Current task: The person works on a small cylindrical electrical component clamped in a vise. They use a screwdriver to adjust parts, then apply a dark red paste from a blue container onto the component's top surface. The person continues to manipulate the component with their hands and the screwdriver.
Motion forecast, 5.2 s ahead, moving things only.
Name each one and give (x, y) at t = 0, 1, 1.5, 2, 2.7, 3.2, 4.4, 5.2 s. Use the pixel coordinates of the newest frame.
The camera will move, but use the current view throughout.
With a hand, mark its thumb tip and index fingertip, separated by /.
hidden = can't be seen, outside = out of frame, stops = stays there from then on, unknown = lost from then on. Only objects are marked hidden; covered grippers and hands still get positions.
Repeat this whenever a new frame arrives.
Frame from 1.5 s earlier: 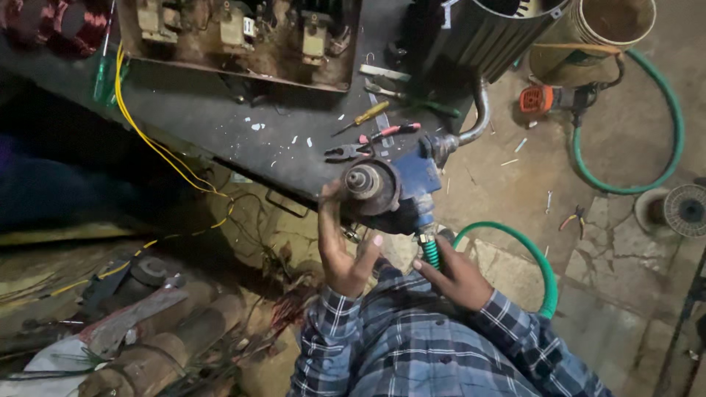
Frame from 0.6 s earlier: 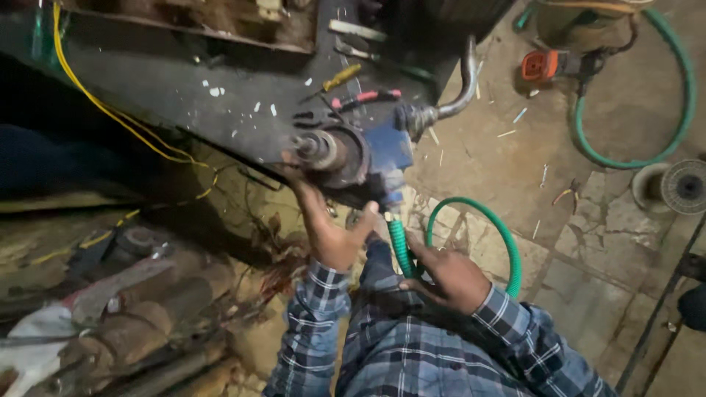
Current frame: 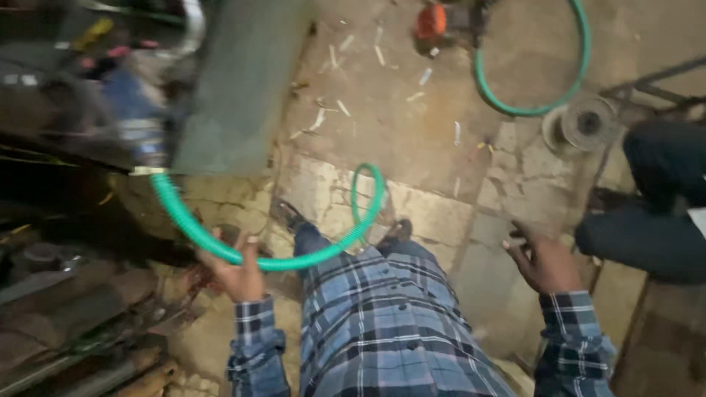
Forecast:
green ribbed hose: (281, 264) (315, 263) (325, 238) (311, 249) stops
left hand: (251, 237)/(207, 230) (225, 210)/(169, 232) (226, 208)/(173, 242) (249, 163)/(207, 187) (193, 145)/(164, 191) (100, 63)/(16, 93) (112, 76)/(71, 125) (112, 74)/(46, 125)
right hand: (507, 245)/(517, 221) (505, 139)/(497, 117) (453, 39)/(436, 26) outside outside (296, 25)/(264, 32) (270, 12)/(247, 21) (273, 19)/(249, 25)

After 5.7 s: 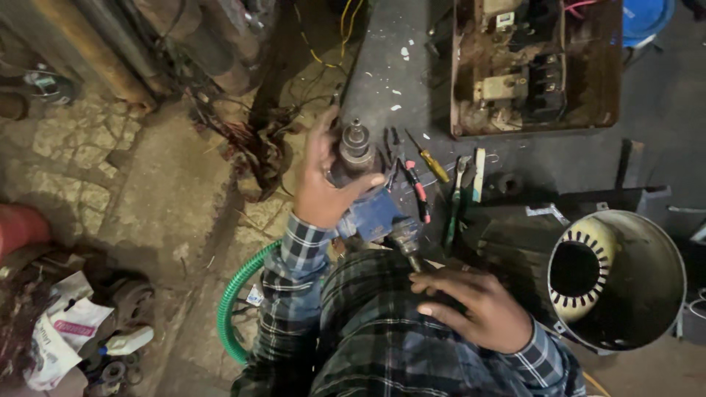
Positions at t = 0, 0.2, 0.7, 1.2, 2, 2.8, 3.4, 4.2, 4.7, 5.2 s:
yellow-handled screwdriver: (429, 160) (429, 160) (422, 154) (435, 162) (391, 142) (397, 132) (411, 131) (422, 131) (604, 139) (506, 176)
left hand: (380, 179)/(330, 109) (366, 169)/(321, 102) (312, 183)/(279, 117) (354, 186)/(323, 127) (374, 148)/(347, 122) (380, 152)/(354, 128) (377, 157)/(353, 124) (374, 140)/(358, 105) (424, 179)/(411, 100) (372, 176)/(374, 155)
right hand: (422, 312)/(419, 284) (417, 279)/(412, 256) (435, 183)/(445, 158) (451, 171)/(457, 154) (431, 163)/(412, 140) (437, 159)/(420, 142) (414, 154)/(410, 143) (425, 153)/(423, 129) (593, 166)/(604, 159) (473, 317)/(476, 281)

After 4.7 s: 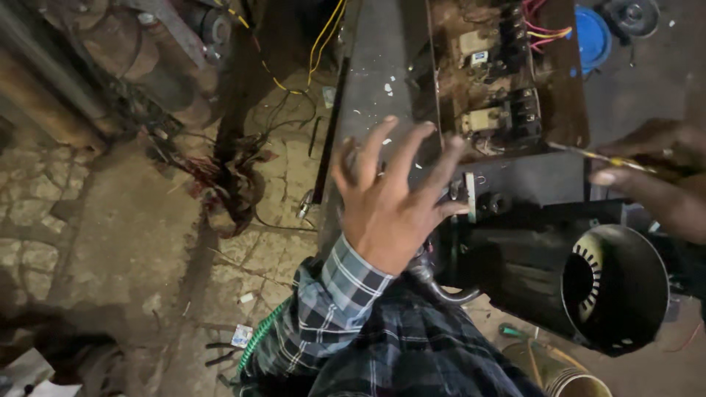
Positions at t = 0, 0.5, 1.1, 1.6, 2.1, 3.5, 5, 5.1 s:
yellow-handled screwdriver: (607, 159) (527, 192) (437, 230) stops
left hand: (468, 216)/(458, 143) (434, 226)/(436, 205) (322, 289)/(317, 259) (357, 337)/(343, 325) (380, 273)/(361, 253) (324, 342)/(314, 329) outside outside
right hand: (597, 182)/(603, 174) (508, 338)/(505, 301) (431, 324)/(434, 299) (469, 372)/(456, 347) outside/(490, 389) (402, 276)/(399, 243) outside outside

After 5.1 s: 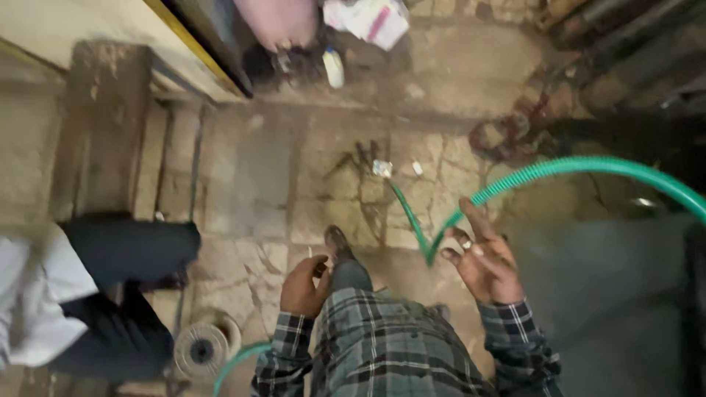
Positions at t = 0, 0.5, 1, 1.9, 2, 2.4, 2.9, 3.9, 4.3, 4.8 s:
left hand: (329, 268)/(323, 255) (278, 214)/(275, 202) unknown
right hand: (478, 248)/(470, 203) (506, 256)/(516, 235) outside outside outside outside outside outside outside outside

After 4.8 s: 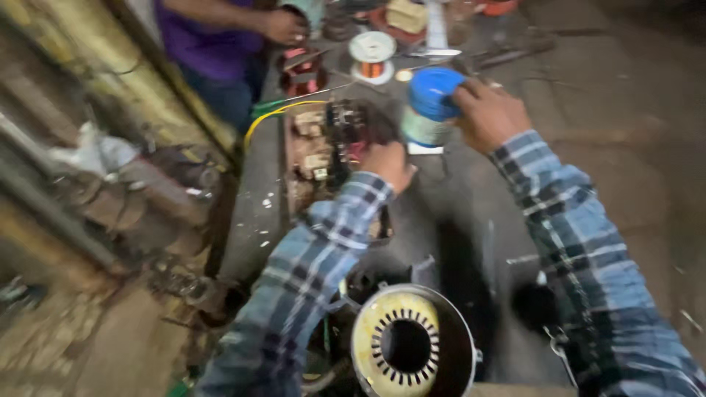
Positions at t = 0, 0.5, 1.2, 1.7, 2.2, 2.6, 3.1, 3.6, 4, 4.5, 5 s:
blue grease container: (431, 110) (272, 239) outside outside outside outside outside outside outside outside outside
blue container lid: (437, 89) (272, 217) outside outside outside (493, 356) outside stops
left hand: (412, 170)/(394, 153) (350, 258)/(271, 170) outside outside outside outside outside outside outside outside outside
right hand: (451, 123)/(454, 97) (339, 250)/(346, 219) outside/(305, 387) outside outside (493, 370)/(529, 327) (515, 394)/(539, 366) outside outside outside outside

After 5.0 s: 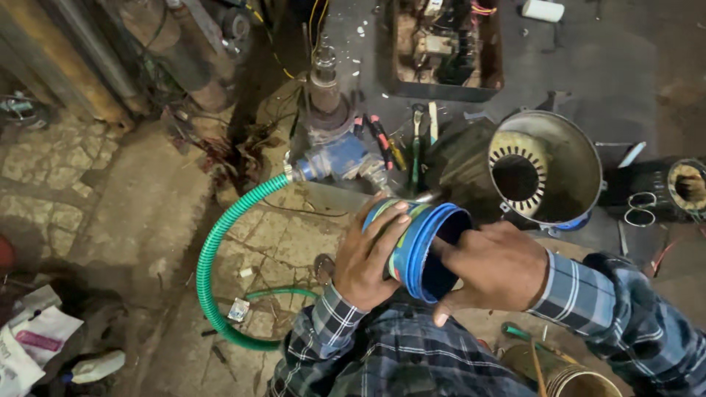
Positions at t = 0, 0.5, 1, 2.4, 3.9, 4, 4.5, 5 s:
blue grease container: (421, 248) (372, 210) (319, 168) (283, 147) (286, 151) stops
left hand: (417, 262)/(406, 214) (384, 240)/(327, 177) (343, 197)/(273, 143) (305, 172)/(248, 115) (309, 185)/(254, 124) (310, 184)/(253, 123) (313, 184)/(257, 124) (312, 186)/(250, 124)
right hand: (441, 323)/(430, 241) (445, 274)/(396, 205) (397, 126)/(395, 99) (369, 132)/(365, 80) (393, 136)/(379, 77) (391, 126)/(379, 72) (375, 118)/(363, 65) (389, 120)/(373, 80)

